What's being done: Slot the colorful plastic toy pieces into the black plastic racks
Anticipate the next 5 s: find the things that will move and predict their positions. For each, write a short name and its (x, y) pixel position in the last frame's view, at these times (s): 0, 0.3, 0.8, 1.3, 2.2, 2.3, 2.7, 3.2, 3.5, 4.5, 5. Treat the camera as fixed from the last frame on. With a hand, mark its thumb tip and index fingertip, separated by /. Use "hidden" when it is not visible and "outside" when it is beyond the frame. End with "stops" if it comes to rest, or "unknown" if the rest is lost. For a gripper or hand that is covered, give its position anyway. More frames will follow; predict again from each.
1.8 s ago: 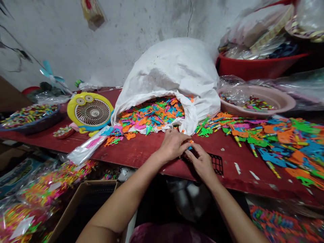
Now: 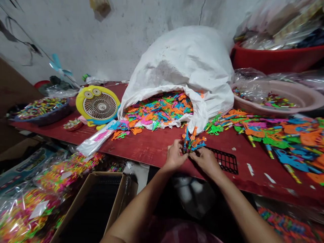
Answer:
black plastic rack: (215, 159) (218, 161) (215, 153) (216, 151) (216, 148) (216, 148) (215, 148) (217, 148) (218, 148) (218, 154) (213, 150)
bunch of blue and orange toy pieces: (197, 143) (199, 144) (200, 142) (202, 141) (204, 141) (206, 141) (205, 142) (208, 142) (208, 142) (208, 143) (205, 140)
left hand: (188, 155)/(184, 143) (189, 155)/(185, 152) (190, 154)/(185, 155) (192, 155)/(188, 154) (195, 153)/(190, 152) (195, 153)/(190, 153) (195, 154)/(190, 154) (196, 154)/(191, 153) (197, 155)/(192, 153) (197, 157)/(193, 155) (197, 158)/(193, 155)
right hand: (191, 153)/(192, 157) (191, 153)/(193, 155) (191, 152)/(194, 155) (192, 153)/(198, 157) (194, 152)/(197, 158) (195, 152)/(197, 155) (195, 153)/(199, 159) (197, 152)/(197, 154) (198, 152)/(199, 155) (199, 154)/(200, 159) (208, 144)/(211, 153)

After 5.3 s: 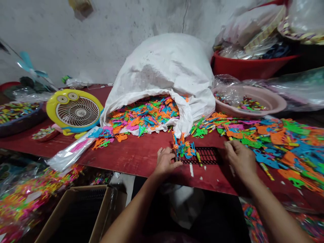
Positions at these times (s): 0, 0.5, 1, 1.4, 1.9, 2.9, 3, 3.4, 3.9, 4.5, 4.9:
black plastic rack: (199, 155) (188, 157) (183, 159) (184, 156) (189, 157) stops
bunch of blue and orange toy pieces: (189, 150) (189, 150) (182, 150) (201, 144) (209, 173) (231, 197) (227, 192) (219, 188) (219, 187) (217, 184) (224, 192)
small yellow-green toy tube: (198, 157) (204, 151) (214, 155) stops
left hand: (183, 163)/(180, 160) (171, 162)/(171, 160) (171, 162)/(170, 159) (166, 158)/(165, 154) (194, 169)/(195, 172) (205, 177)/(205, 181) (204, 176)/(203, 180) (201, 175)/(200, 181) (200, 174)/(200, 181) (206, 182)/(201, 176) (211, 192)/(210, 189)
right hand: (223, 143)/(224, 151) (207, 154)/(206, 153) (188, 149)/(179, 145) (199, 150)/(199, 152) (198, 176)/(195, 173) (211, 180)/(208, 167) (211, 181)/(210, 168) (207, 185)/(202, 185) (210, 184)/(206, 185) (212, 182)/(208, 181) (219, 181)/(215, 178)

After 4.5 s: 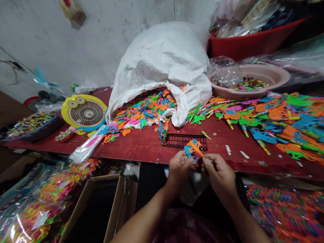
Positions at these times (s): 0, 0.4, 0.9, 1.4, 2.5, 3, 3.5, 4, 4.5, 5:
bunch of blue and orange toy pieces: (193, 150) (197, 155) (193, 153) (193, 151) (196, 155) (198, 161) (194, 161) (193, 161) (192, 163) (195, 160)
left hand: (197, 158)/(194, 155) (202, 166)/(202, 165) (195, 161)/(194, 159) (195, 161)/(195, 160) (195, 162)/(199, 161) (194, 160)/(201, 163) (196, 163)/(191, 153) (197, 163)/(194, 150) (194, 158)/(195, 151) (194, 166)/(199, 168)
right hand: (204, 158)/(202, 159) (208, 156)/(206, 155) (201, 164)/(200, 166) (205, 156)/(205, 155) (196, 170)/(194, 170) (202, 168)/(197, 154) (199, 168)/(197, 159) (197, 167)/(195, 162) (195, 162)/(191, 164) (198, 157)/(198, 162)

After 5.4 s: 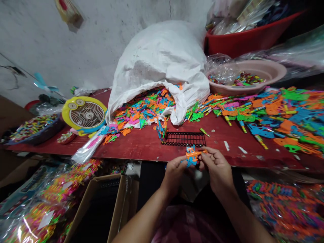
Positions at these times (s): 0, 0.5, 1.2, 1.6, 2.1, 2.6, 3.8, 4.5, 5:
bunch of blue and orange toy pieces: (193, 156) (188, 151) (186, 156) (186, 156) (187, 157) (190, 157) (188, 159) (188, 158) (183, 159)
left hand: (190, 160)/(194, 159) (183, 155)/(185, 150) (184, 156)/(188, 151) (184, 156)/(189, 151) (184, 157)/(192, 156) (182, 161)/(193, 160) (186, 165)/(195, 162) (188, 163)/(196, 160) (184, 157)/(190, 156)
right hand: (202, 152)/(202, 149) (198, 162)/(197, 166) (186, 173)/(183, 170) (198, 169)/(195, 161) (196, 168)/(192, 159) (199, 168)/(194, 163) (196, 170)/(191, 163) (192, 170)/(188, 164) (188, 172)/(184, 171)

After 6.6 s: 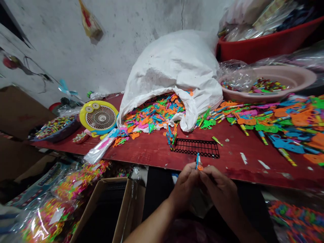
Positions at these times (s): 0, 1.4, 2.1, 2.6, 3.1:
bunch of blue and orange toy pieces: (198, 164) (203, 173) (198, 165) stops
left hand: (198, 170)/(205, 169) (202, 173)/(206, 176) (192, 166)/(196, 172) (188, 163)/(196, 171) (188, 164)/(198, 181)
right hand: (200, 172)/(199, 178) (211, 166)/(204, 163) (208, 166)/(207, 159) (205, 169)/(203, 155) (199, 167)/(197, 167)

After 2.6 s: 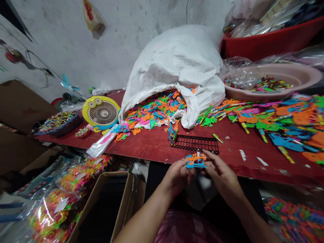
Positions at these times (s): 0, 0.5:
left hand: (188, 158)/(196, 165) (188, 159)/(197, 175)
right hand: (205, 163)/(203, 151) (199, 162)/(197, 162)

